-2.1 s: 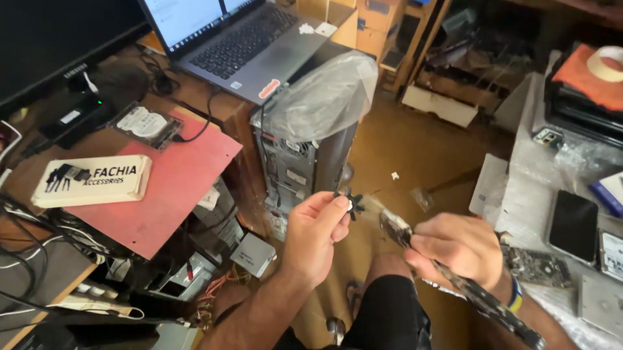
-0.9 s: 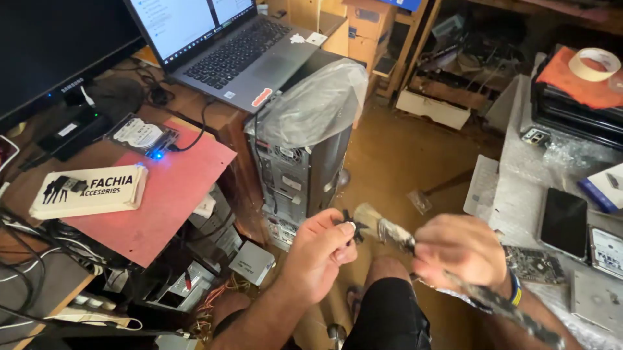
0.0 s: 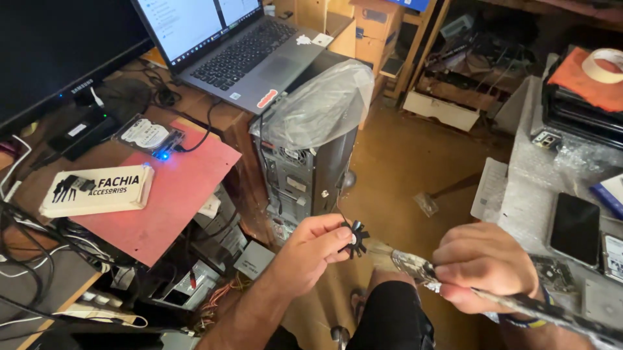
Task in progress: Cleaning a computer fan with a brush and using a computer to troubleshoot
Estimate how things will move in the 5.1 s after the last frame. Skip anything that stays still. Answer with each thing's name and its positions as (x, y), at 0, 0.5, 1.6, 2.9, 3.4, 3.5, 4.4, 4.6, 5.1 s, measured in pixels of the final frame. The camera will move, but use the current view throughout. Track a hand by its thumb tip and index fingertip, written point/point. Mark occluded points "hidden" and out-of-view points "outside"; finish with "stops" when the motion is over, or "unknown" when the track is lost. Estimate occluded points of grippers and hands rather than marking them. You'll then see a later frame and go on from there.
small black computer fan: (354, 238) (349, 222) (353, 221) (350, 231) (353, 232) (350, 226) (353, 239) (349, 238) (355, 247)
worn paintbrush: (462, 282) (467, 268) (445, 247) (472, 256) (445, 290) (435, 289) (442, 262) (476, 255) (458, 294)
left hand: (350, 231)/(327, 243) (344, 218)/(327, 239) (345, 215)/(343, 230) (346, 230)/(344, 230) (349, 230)/(340, 242) (345, 224)/(335, 237) (353, 241)/(353, 246) (348, 239)/(349, 246) (355, 247)/(366, 251)
right hand: (440, 290)/(445, 274) (435, 265)/(440, 256) (401, 236)/(399, 229) (446, 254)/(437, 231) (435, 308)/(424, 272) (413, 298)/(402, 267) (410, 257)/(402, 235) (453, 257)/(436, 228) (440, 312)/(427, 283)

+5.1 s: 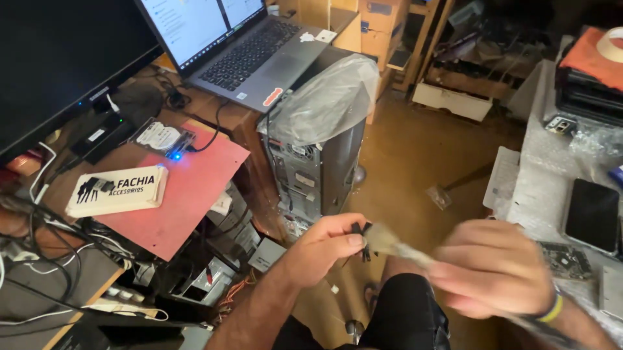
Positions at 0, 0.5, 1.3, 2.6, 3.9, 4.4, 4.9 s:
small black computer fan: (363, 240) (365, 239) (371, 242) (362, 240) (357, 236) (365, 232) (368, 217)
worn paintbrush: (462, 282) (467, 287) (454, 286) (451, 286) (410, 246) (410, 234) (402, 221)
left hand: (363, 240)/(374, 244) (363, 233)/(368, 244) (371, 240)/(365, 254) (357, 242)/(357, 250) (355, 238)/(352, 252) (364, 234)/(352, 250) (355, 225)/(361, 236)
right hand: (444, 300)/(432, 271) (461, 306)/(443, 273) (452, 310)/(443, 275) (450, 313)/(437, 280) (381, 245)/(371, 219) (382, 230)/(376, 221) (379, 213)/(376, 208)

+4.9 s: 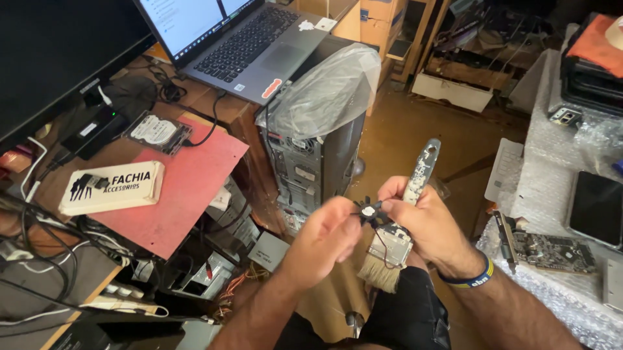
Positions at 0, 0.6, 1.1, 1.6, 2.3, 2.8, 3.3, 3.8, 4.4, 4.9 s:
small black computer fan: (369, 211) (367, 217) (370, 223) (363, 224) (359, 223) (353, 222) (354, 213) (359, 208) (349, 209) (341, 209)
worn paintbrush: (405, 214) (403, 220) (400, 224) (400, 227) (402, 213) (473, 265) (460, 246) (461, 258) (445, 248) (479, 238)
left hand: (356, 221)/(363, 231) (368, 237)/(357, 204) (354, 234)/(356, 210) (343, 226)/(352, 213) (353, 229)/(349, 221) (352, 228)/(348, 215) (348, 220)/(347, 212) (354, 218)/(352, 208) (347, 207)/(349, 214) (344, 213)/(338, 203)
right hand: (381, 206)/(377, 201) (380, 210)/(380, 210) (379, 215)/(380, 216) (377, 217)/(376, 220) (384, 202)/(383, 206) (454, 275)/(454, 242) (430, 233)/(421, 230) (444, 247)/(437, 228) (421, 237)/(416, 234) (456, 228)/(446, 221)

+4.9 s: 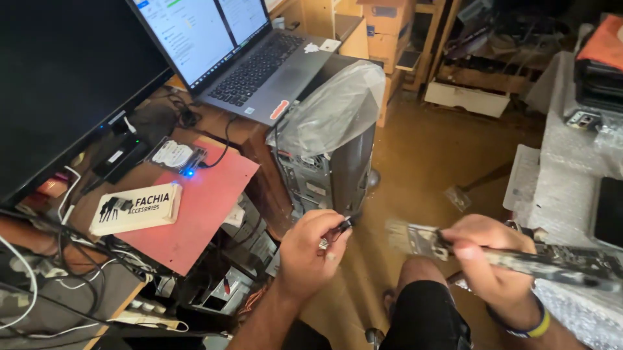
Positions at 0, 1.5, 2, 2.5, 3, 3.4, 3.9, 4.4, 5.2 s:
small black computer fan: (344, 226) (345, 228) (339, 223) (354, 240) (355, 245) (351, 243) (355, 242) (356, 240) (348, 232)
worn paintbrush: (482, 253) (426, 262) (436, 264) (459, 265) (445, 233) (443, 272) (440, 274) (455, 252) (434, 269)
left hand: (346, 230)/(340, 220) (344, 226)/(341, 239) (338, 223)/(335, 218) (358, 255)/(362, 233) (355, 257)/(362, 242) (362, 252)/(369, 241) (359, 254)/(368, 241) (355, 250)/(362, 239) (357, 243)/(362, 232)
right hand: (458, 243)/(449, 235) (400, 258)/(402, 254) (403, 268)/(406, 252) (429, 269)/(436, 244) (414, 230)/(429, 215) (410, 269)/(414, 251) (415, 275)/(414, 260) (424, 249)/(425, 243) (403, 267)/(410, 256)

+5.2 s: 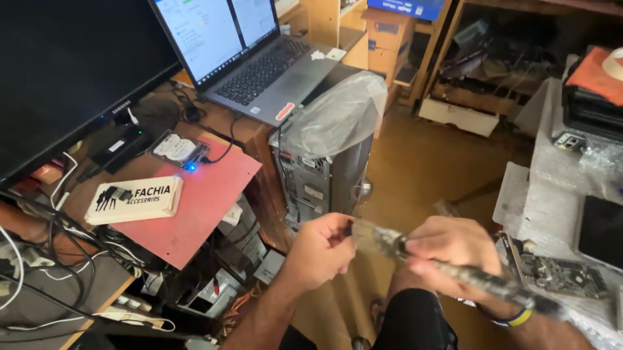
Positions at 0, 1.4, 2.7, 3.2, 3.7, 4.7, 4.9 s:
small black computer fan: (349, 230) (312, 134) (311, 131) hidden hidden hidden hidden
worn paintbrush: (438, 264) (368, 92) (360, 85) (354, 92) (341, 102) (352, 92) (348, 92)
left hand: (359, 241)/(364, 231) (313, 129)/(313, 125) (309, 129)/(308, 127) (317, 143)/(317, 143) stops
right hand: (407, 262)/(414, 253) (356, 91)/(358, 92) (346, 94)/(364, 102) (340, 101)/(352, 107) (331, 109)/(344, 114) (338, 94)/(356, 101) (338, 102)/(352, 106)

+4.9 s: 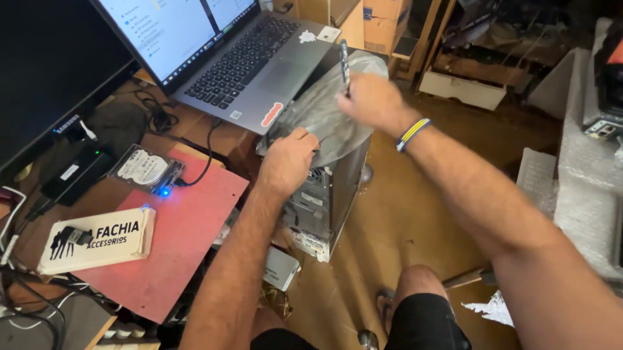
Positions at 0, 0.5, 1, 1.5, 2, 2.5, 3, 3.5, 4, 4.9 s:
small black computer fan: hidden hidden (317, 142) (374, 263) (408, 307) (384, 291) (371, 265) (347, 265) (297, 282) (360, 296)
worn paintbrush: (347, 87) (347, 99) (405, 67) (554, 245) (594, 329) outside (539, 343) (545, 283) (334, 134) (322, 155)
left hand: (312, 155)/(313, 153) (314, 155)/(313, 152) (312, 155)/(312, 146) (369, 271)/(371, 275) (401, 322)/(407, 325) (386, 296)/(381, 287) (367, 259)/(363, 252) (346, 264)/(343, 254) (293, 286)/(293, 268) (362, 310)/(344, 280)
right hand: (335, 101)/(352, 103) (334, 104)/(340, 108) (385, 66)/(386, 82) (535, 238)/(530, 237) (561, 306)/(556, 298) outside (477, 296)/(478, 288) (514, 265)/(525, 252) (350, 127)/(338, 122) (378, 288)/(374, 284)

